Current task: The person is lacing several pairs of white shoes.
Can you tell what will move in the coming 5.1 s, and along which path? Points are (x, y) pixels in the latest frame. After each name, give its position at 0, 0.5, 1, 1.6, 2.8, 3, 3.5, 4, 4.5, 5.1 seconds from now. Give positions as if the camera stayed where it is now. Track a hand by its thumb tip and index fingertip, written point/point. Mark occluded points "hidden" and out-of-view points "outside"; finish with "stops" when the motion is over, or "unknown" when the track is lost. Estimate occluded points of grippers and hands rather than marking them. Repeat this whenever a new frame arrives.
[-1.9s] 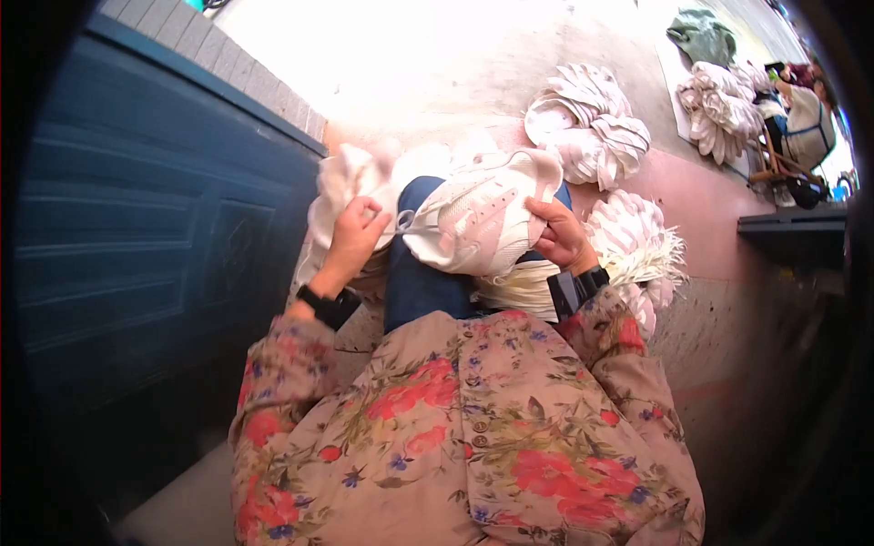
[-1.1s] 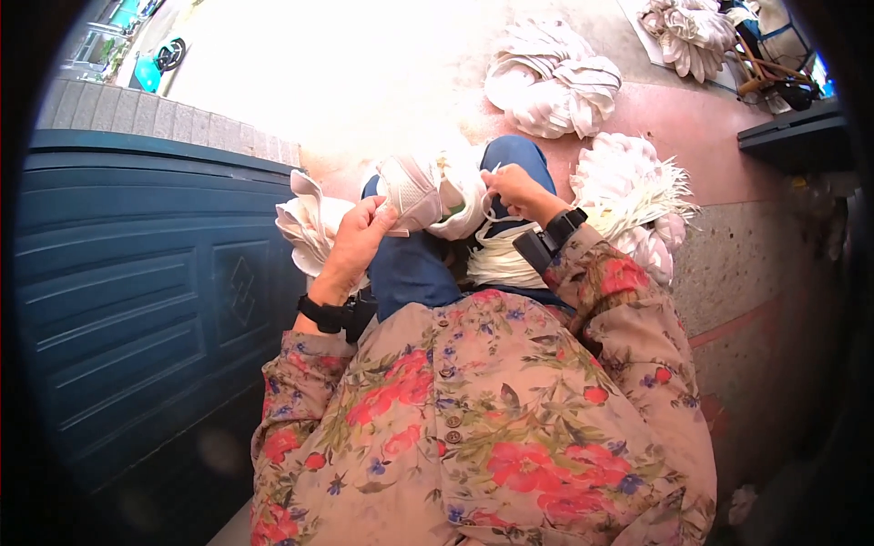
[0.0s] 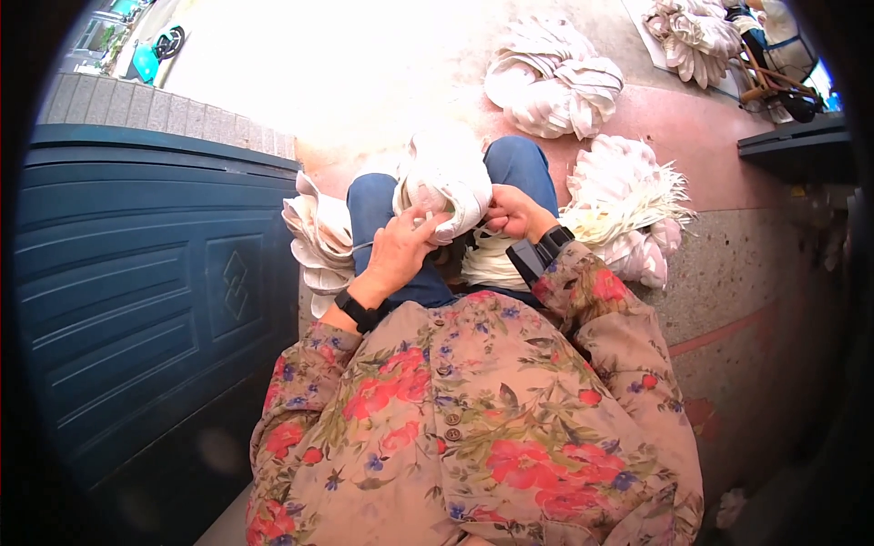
white flat shoelace: hidden (509, 215) (541, 197) (478, 180) (525, 189) (525, 183) (416, 161) (455, 157) (457, 162) (460, 153)
left hand: (430, 243)/(445, 214) (434, 241)/(448, 223) (448, 255)/(460, 240) (420, 187)/(417, 173) (444, 171)/(433, 164) (443, 171)/(434, 161) (310, 157)/(312, 154) (110, 298)/(109, 291) (310, 161)/(315, 149) (452, 170)/(455, 175)
right hand: (479, 190)/(469, 193) (507, 172)/(502, 176) (468, 204)/(485, 195) (486, 161)/(485, 180) (460, 165)/(464, 167) (456, 163)/(458, 166) (466, 187)/(470, 174) (752, 186)/(750, 178) (560, 133)/(558, 131) (474, 173)/(472, 173)

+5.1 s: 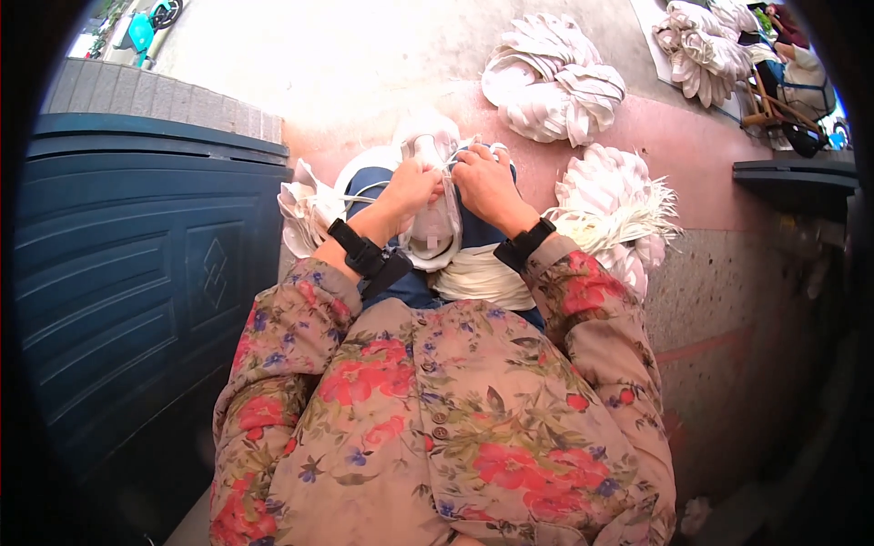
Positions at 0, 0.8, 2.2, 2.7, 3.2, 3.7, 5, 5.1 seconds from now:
white and pink shoe upper: (432, 198) (431, 201) (430, 207) (429, 207) (431, 203) (429, 208) (425, 218) (425, 218)
white flat shoelace: (451, 158) (445, 161) (608, 220) (413, 171) (430, 169) (423, 179) (439, 182) (434, 180)
left hand: (441, 175)/(444, 181) (426, 180)/(428, 171) (441, 149)/(444, 144) (405, 181)/(404, 181) (416, 175)/(412, 175) (412, 194)/(415, 177) (433, 193)/(439, 196) (426, 193)/(430, 195)

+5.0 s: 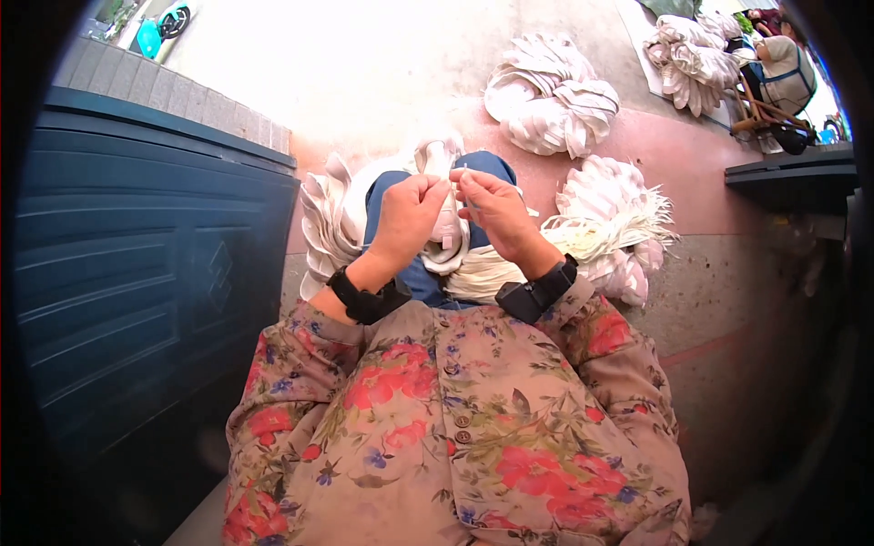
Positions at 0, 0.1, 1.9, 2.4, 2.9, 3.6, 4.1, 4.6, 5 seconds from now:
white flat shoelace: (456, 177) (451, 177) (497, 112) (444, 159) (424, 178) (437, 179) stops
left hand: (451, 186)/(456, 191) (444, 188)/(446, 192) (430, 189)/(432, 148) (422, 181)/(419, 163) (196, 132)/(195, 144) (405, 195)/(411, 201) (413, 192)/(413, 193) (424, 194)/(415, 195) (421, 198)/(418, 193)

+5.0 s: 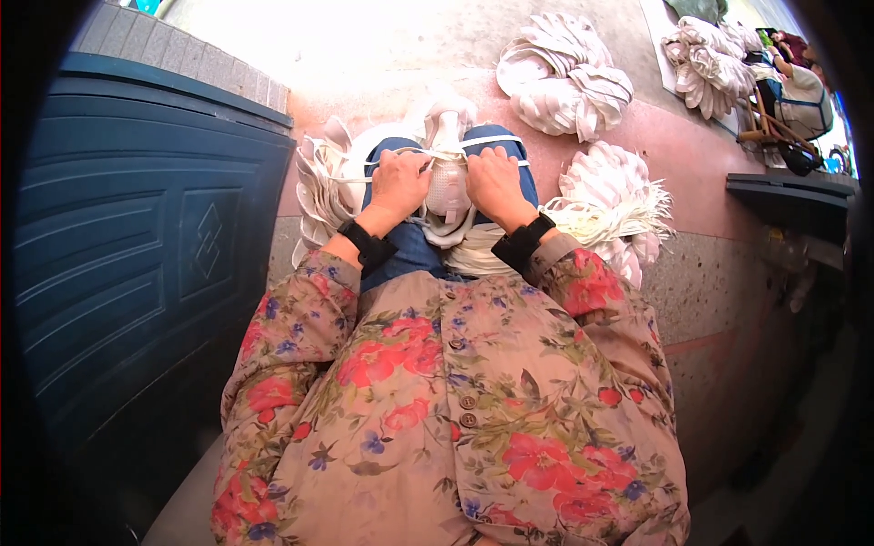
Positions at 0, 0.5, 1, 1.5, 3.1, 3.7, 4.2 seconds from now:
white flat shoelace: (448, 152) (462, 138) (514, 139) (463, 158) (502, 141) (435, 160) (450, 164)
left hand: (428, 169)/(425, 163) (447, 140)/(439, 136) (478, 150)/(474, 147) (425, 157)/(435, 137) (458, 163)/(459, 171) (267, 114)/(277, 110) (416, 179)/(414, 175)
right hand: (477, 176)/(477, 175) (462, 172)/(462, 167) (672, 108)/(672, 101) (495, 161)/(490, 168) unknown

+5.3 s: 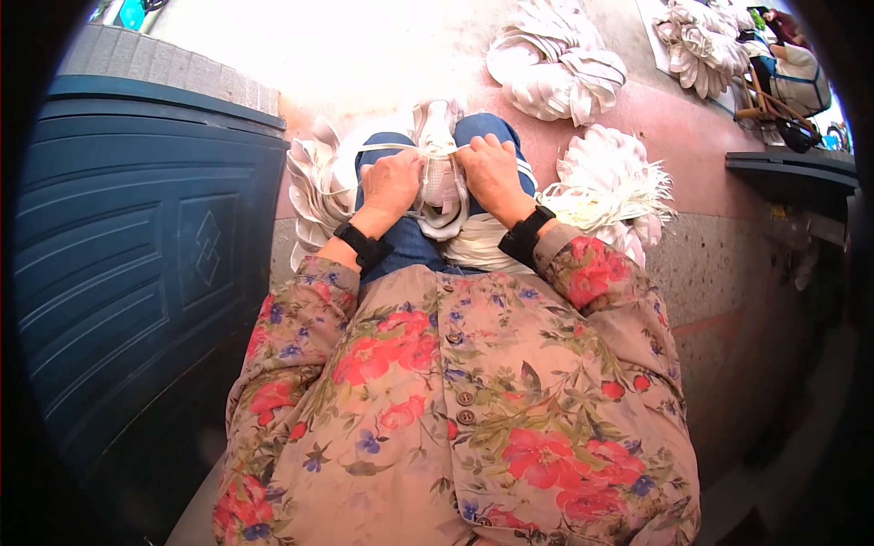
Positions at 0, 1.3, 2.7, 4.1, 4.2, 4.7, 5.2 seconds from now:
white flat shoelace: (437, 152) (480, 125) (429, 147) (443, 161) (429, 160) (443, 154) (443, 154)
left hand: (422, 162)/(415, 164) (471, 123)/(466, 108) (396, 144)/(395, 139) (181, 76)/(190, 81) (178, 87)/(188, 85) (438, 173)/(433, 171) (427, 172)/(419, 175)
right hand: (469, 163)/(469, 164) (463, 166)/(463, 167) (434, 173)/(435, 173) (535, 157)/(521, 157) (497, 165)/(485, 166) (466, 180)/(472, 185) (470, 177)/(474, 182)

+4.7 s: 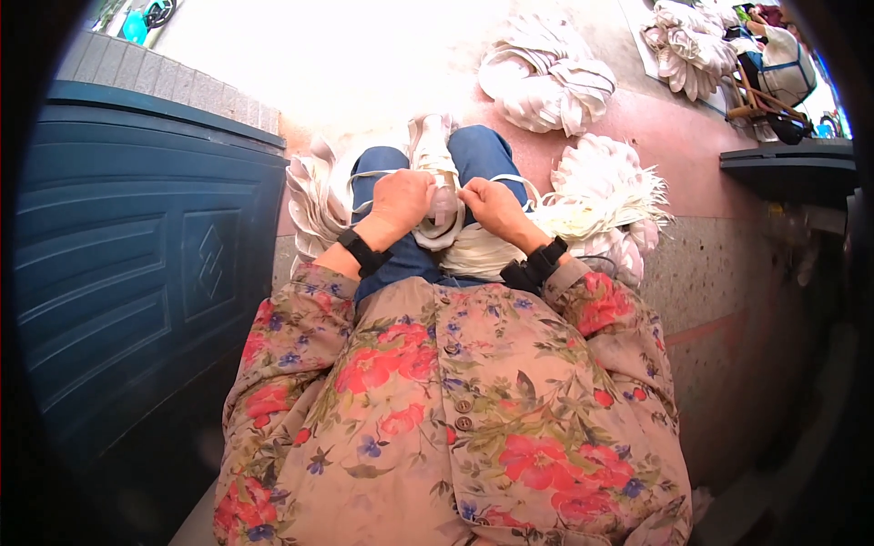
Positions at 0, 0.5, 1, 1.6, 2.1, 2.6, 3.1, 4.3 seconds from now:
white flat shoelace: (437, 168) (436, 168) (438, 168) (438, 166) (437, 166) (440, 166) (439, 167) (422, 151)
left hand: (432, 186)/(428, 185) (421, 186)/(414, 189) (424, 185)/(415, 181) (426, 183)/(419, 184) (424, 181)/(420, 183) (435, 179)/(429, 181) (432, 180)/(427, 182) (269, 36)/(285, 28)
right hand: (460, 192)/(466, 197) (463, 189)/(468, 194) (463, 188)/(466, 193) (455, 198)/(452, 190) (462, 191)/(455, 181) (464, 191)/(457, 176) (455, 184)/(457, 169) (447, 179)/(448, 179)

